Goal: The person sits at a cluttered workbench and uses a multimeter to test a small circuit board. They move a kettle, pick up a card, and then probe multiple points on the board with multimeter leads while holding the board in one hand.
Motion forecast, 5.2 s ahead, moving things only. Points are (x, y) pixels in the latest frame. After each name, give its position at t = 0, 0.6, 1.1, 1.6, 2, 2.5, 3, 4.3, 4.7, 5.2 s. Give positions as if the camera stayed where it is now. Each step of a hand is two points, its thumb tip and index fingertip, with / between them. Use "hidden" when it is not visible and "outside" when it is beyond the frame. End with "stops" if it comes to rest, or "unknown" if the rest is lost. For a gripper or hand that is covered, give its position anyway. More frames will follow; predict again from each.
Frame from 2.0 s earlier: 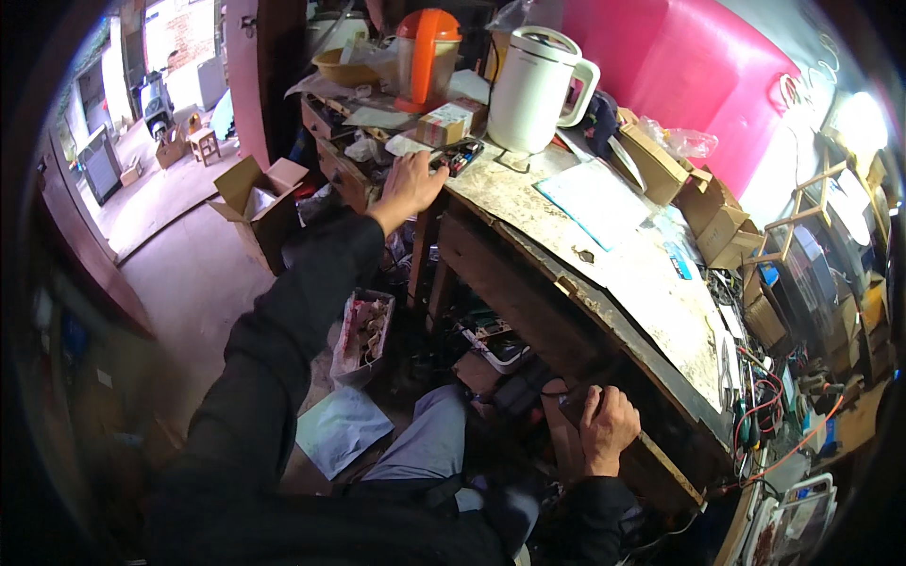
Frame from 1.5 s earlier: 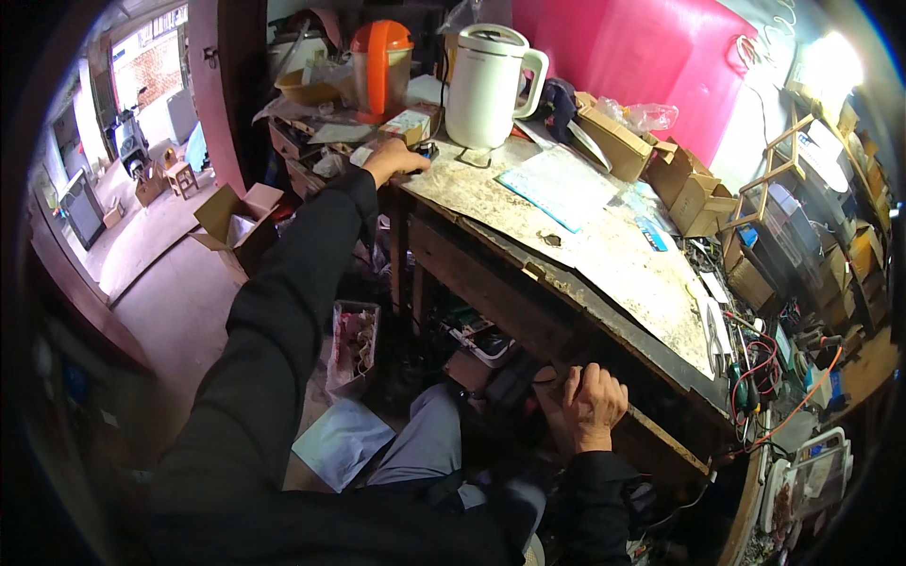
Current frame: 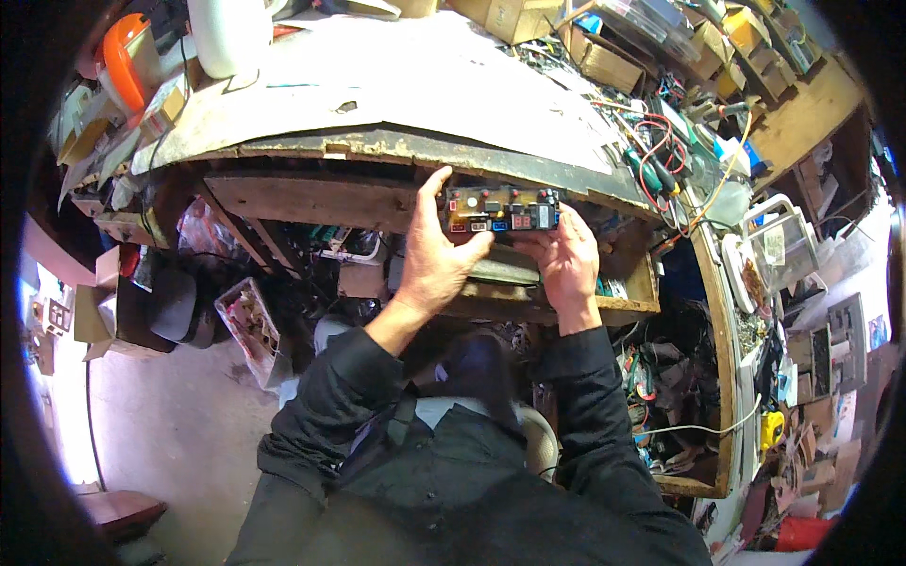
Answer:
small circuit board with digit display: (503, 209) (506, 219) (507, 222) (508, 226) stops
left hand: (495, 226)/(444, 164) (493, 239)/(453, 199) (487, 239)/(455, 205) (482, 235)/(457, 205) (477, 234)/(458, 207) (473, 231)/(460, 207) (469, 228)/(462, 209) (459, 219)/(470, 214) (460, 221)/(465, 206) (473, 227)/(462, 204)
right hand: (569, 216)/(545, 200) (559, 233)/(551, 214) (567, 232)/(554, 216) (564, 236)/(556, 218) (563, 236)/(558, 218) (563, 238)/(560, 217) (562, 236)/(558, 218) (564, 233)/(557, 205) stops

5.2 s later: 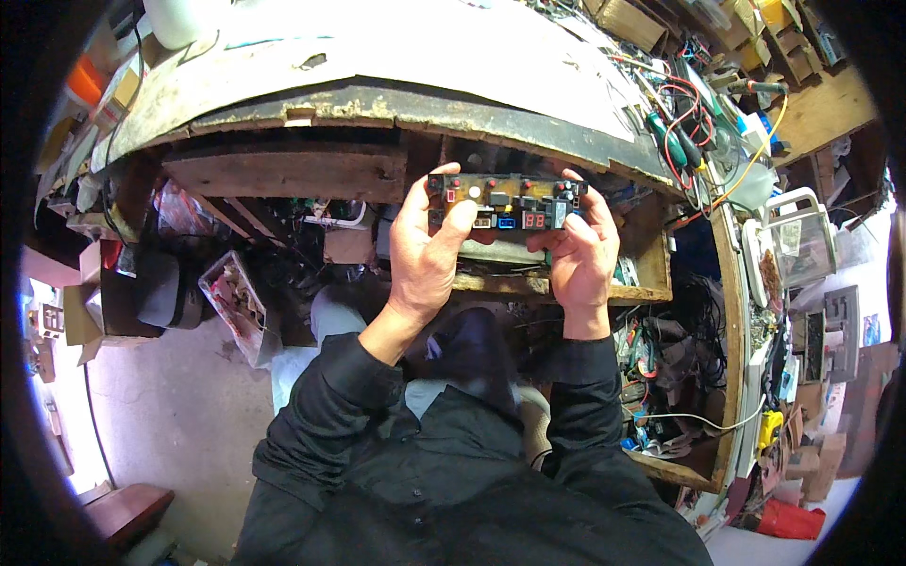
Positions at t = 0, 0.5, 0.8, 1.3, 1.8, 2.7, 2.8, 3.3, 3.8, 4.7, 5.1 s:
small circuit board with digit display: (505, 202) (506, 196) (505, 196) (492, 193) (466, 183) (476, 202) (478, 203) (484, 206) (481, 205) (477, 203) (483, 198)
red and black multimeter probes: (662, 88) (662, 88) (662, 88) (662, 88) (662, 88) (663, 47) (695, 31) (723, 124) (733, 91) (743, 28) (663, 60)
left hand: (470, 203)/(456, 172) (462, 203)/(458, 177) (459, 200)/(461, 177) (455, 220)/(461, 184) (478, 187)/(457, 226) (489, 210)/(473, 180) (489, 208)/(473, 182) (501, 219)/(482, 193) (506, 225)/(476, 176) (497, 210)/(482, 181) (500, 209)/(483, 181)
right hand: (574, 217)/(570, 173) (577, 209)/(571, 174) (576, 209)/(569, 176) (545, 231)/(554, 185) (520, 220)/(521, 189) (650, 43)/(657, 43) (686, 42)/(695, 39) (722, 127)/(724, 126) (730, 85)/(734, 91) (759, 27)/(742, 24) (652, 65)/(657, 62)

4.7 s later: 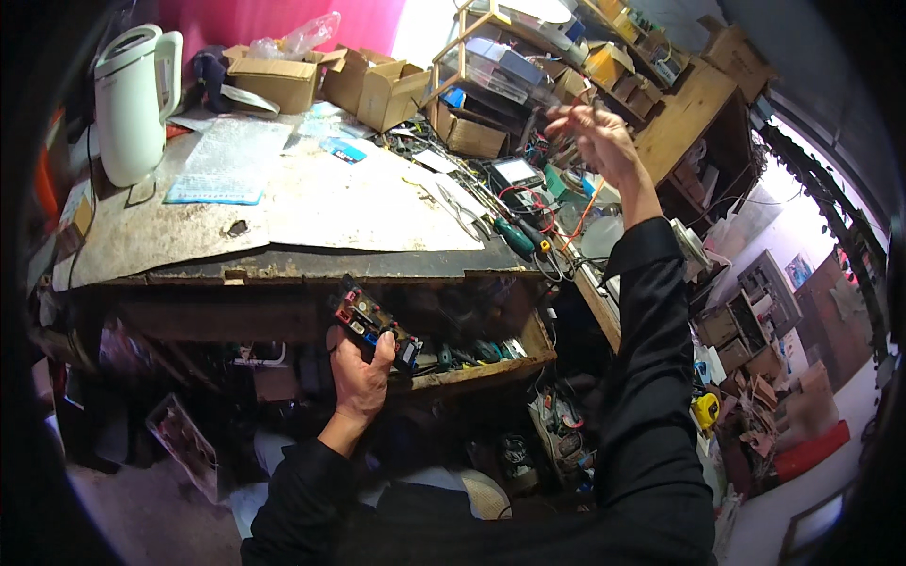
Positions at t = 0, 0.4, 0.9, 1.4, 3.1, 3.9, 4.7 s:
small circuit board with digit display: (375, 328) (379, 323) (375, 326) (376, 320) (384, 328) (386, 326) (420, 297)
red and black multimeter probes: (563, 116) (503, 170) (473, 183) (679, 187) (448, 295) (439, 299) (458, 309)
left hand: (389, 330)/(376, 311) (392, 329)/(377, 311) (393, 331)/(377, 311) (388, 326)/(376, 304) (392, 333)/(375, 321) (405, 334)/(379, 305) (416, 331)/(381, 295)
right hand: (573, 111)/(559, 116) (492, 180)/(497, 175) (470, 186)/(472, 180) (676, 157)/(673, 169) (440, 282)/(438, 277) (418, 284)/(418, 283) (437, 319)/(436, 321)

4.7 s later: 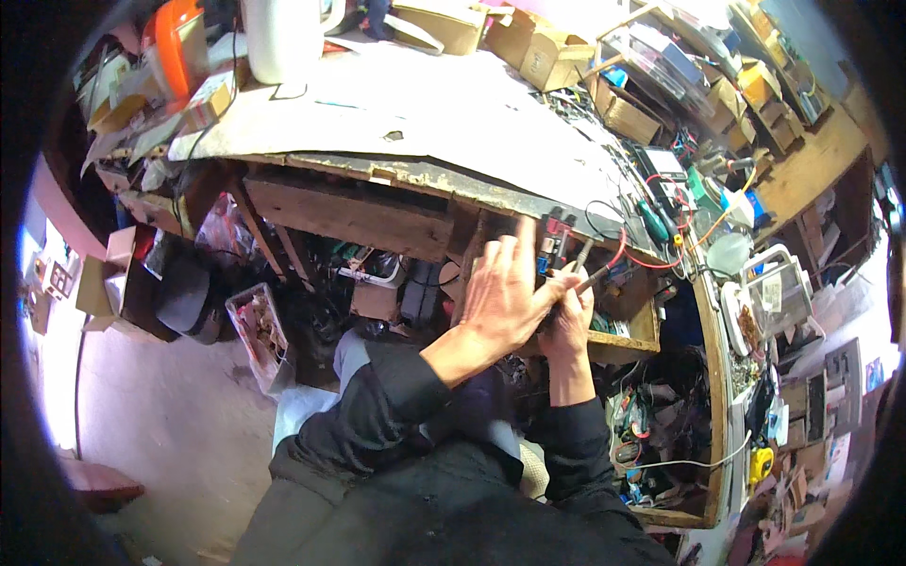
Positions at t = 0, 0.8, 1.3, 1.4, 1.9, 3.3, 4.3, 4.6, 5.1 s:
small circuit board with digit display: (552, 248) (560, 268) (556, 271) (547, 264) (524, 237) (515, 246) stops
red and black multimeter probes: (583, 272) (595, 267) (595, 269) (588, 260) (576, 256) (572, 233) (580, 243) (578, 248) (570, 251)
left hand: (539, 278)/(514, 236) (406, 496)/(396, 436) (272, 555)/(273, 528) (314, 478)/(324, 445) (527, 255)/(526, 247) (526, 264)/(521, 249) stops
right hand: (562, 274)/(560, 275) (577, 268)/(573, 271) (573, 269)/(572, 275) (561, 262)/(563, 269) (571, 237)/(557, 247) (551, 204)/(548, 210) (558, 211)/(556, 214) (560, 220)/(558, 224) (546, 221)/(544, 226)

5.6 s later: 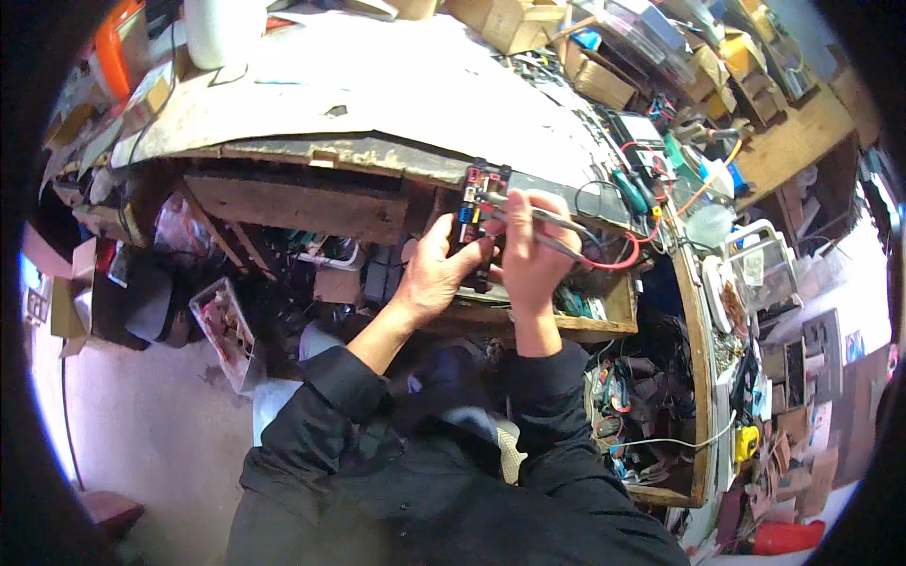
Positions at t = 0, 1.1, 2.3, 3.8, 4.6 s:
small circuit board with digit display: (478, 221) (477, 217) (479, 220) (430, 257) (432, 257)
red and black multimeter probes: (538, 225) (533, 234) (547, 225) (563, 295) (547, 297)
left hand: (486, 239)/(481, 226) (483, 240)/(481, 222) (452, 224)/(481, 206) (465, 290)/(454, 227) (460, 291)/(450, 229)
right hand: (517, 196)/(516, 201) (501, 206)/(504, 213) (523, 194)/(523, 204) (546, 270)/(548, 268) (521, 271)/(525, 271)

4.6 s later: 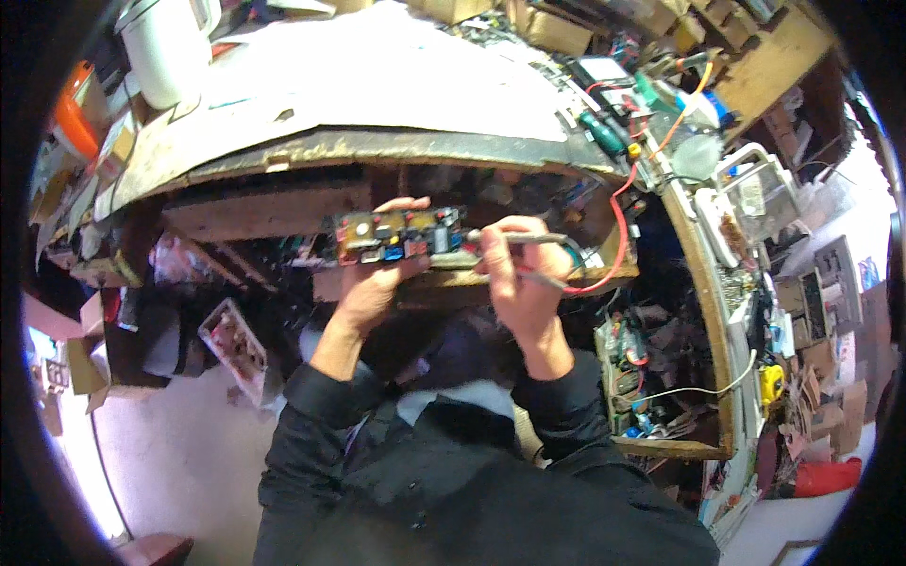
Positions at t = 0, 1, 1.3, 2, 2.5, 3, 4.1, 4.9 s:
small circuit board with digit display: (401, 235) (289, 371) (296, 381) (309, 366) (312, 364) (313, 365) (302, 375) (240, 416)
red and black multimeter probes: (521, 255) (422, 303) (419, 301) (420, 309) (422, 314) (419, 316) (406, 308) (430, 256)
left hand: (434, 264)/(414, 203) (332, 379)/(282, 339) (335, 390)/(288, 351) (355, 378)/(306, 334) (357, 376)/(309, 332) (357, 375)/(311, 333) (343, 385)/(298, 344) (272, 435)/(240, 390)
right hand: (488, 232)/(493, 231) (401, 294)/(400, 289) (398, 294)/(396, 290) (388, 308)/(390, 309) (385, 315)/(390, 314) (380, 316)/(388, 315) (378, 301)/(380, 300) (403, 244)/(405, 239)

